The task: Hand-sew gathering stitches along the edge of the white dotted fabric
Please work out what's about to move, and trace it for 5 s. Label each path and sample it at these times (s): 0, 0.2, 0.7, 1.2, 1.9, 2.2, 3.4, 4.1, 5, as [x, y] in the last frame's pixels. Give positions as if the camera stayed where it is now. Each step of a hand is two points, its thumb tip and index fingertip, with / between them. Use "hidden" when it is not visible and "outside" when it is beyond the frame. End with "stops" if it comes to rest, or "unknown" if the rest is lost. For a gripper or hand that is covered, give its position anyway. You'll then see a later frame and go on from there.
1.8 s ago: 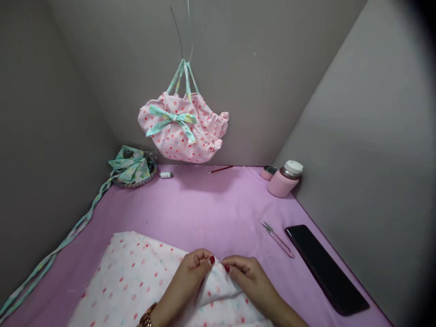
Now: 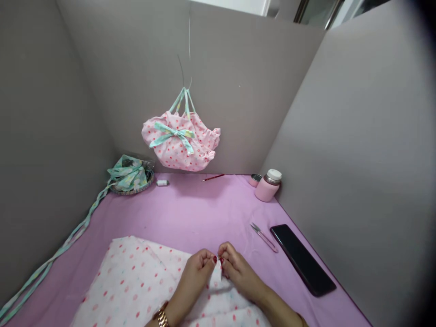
white dotted fabric: [157, 285] [155, 286] [158, 290] [166, 287] [169, 285] stops
left hand: [215, 256]/[215, 264] [214, 258]/[215, 266] [217, 266]/[216, 276] [216, 259]/[217, 264] [216, 257]/[217, 261] [217, 258]/[217, 262] [214, 255]/[215, 258] [214, 251]/[214, 257] [215, 256]/[215, 263]
right hand: [221, 257]/[220, 259] [220, 255]/[214, 252] [215, 257]/[217, 268] [261, 167]/[265, 176] [220, 257]/[219, 258] [225, 233]/[225, 236] [234, 223]/[233, 224] [239, 268]/[245, 272] outside/[407, 19]

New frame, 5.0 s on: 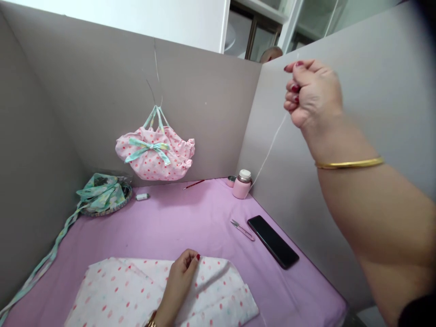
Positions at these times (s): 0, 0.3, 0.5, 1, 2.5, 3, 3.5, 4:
white dotted fabric: [158, 292] [156, 297] [156, 291] [178, 285] [174, 265] [174, 268] [174, 271] [168, 278]
sewing needle with white thread: [298, 57] hidden hidden hidden [266, 92] [239, 152] [220, 194] [220, 194]
left hand: [199, 255]/[200, 262] [202, 250]/[203, 256] [210, 239]/[212, 244] [216, 228]/[215, 220] [115, 261]/[108, 270] unknown
right hand: [302, 56]/[287, 72] [232, 161]/[246, 167] [216, 224]/[218, 221] [215, 227]/[223, 229] [267, 99]/[259, 98] unknown

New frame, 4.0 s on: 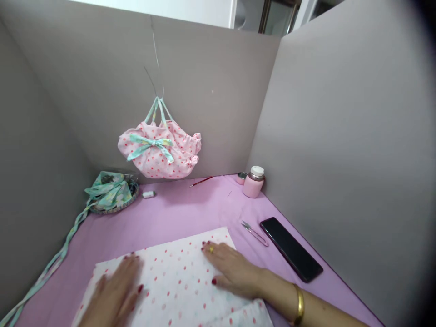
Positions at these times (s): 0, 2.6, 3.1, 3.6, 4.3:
white dotted fabric: [174, 283] [183, 285] [185, 282] [175, 291] [175, 285]
right hand: [215, 279]/[205, 248] [234, 238]/[232, 241] [235, 241]/[227, 236] [233, 244]/[227, 237] [224, 228]/[227, 232]

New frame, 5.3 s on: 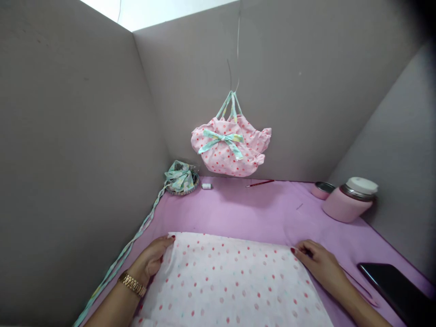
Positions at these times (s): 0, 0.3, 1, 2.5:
white dotted fabric: [230, 283] [231, 285] [230, 284] [224, 293]
left hand: [184, 237]/[180, 242] [181, 235]/[180, 241] outside/[230, 295] [175, 252]/[185, 251]
right hand: [293, 249]/[299, 256] [293, 248]/[298, 256] outside/[237, 306] [254, 253]/[249, 262]

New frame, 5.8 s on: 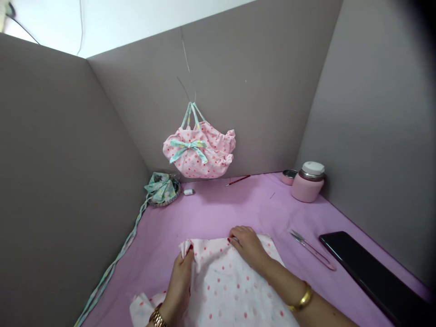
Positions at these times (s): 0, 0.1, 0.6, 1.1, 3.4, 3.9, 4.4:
white dotted fabric: [219, 286] [221, 286] [225, 286] [227, 286] [247, 270] [250, 277] [247, 274]
left hand: [198, 246]/[202, 248] [201, 243]/[205, 247] [212, 251]/[214, 254] [213, 246]/[216, 248] unknown
right hand: [231, 236]/[230, 241] [232, 236]/[230, 241] [232, 236]/[231, 242] [231, 236]/[231, 241] [276, 234]/[276, 241] [287, 245]/[281, 241] [281, 246]/[274, 244]

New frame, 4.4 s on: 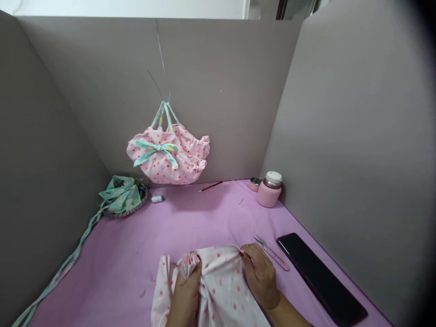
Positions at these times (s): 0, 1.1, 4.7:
left hand: [202, 255]/[206, 257] [212, 257]/[212, 261] unknown
right hand: [246, 254]/[239, 253] [229, 260]/[226, 268] [230, 214]/[231, 211]

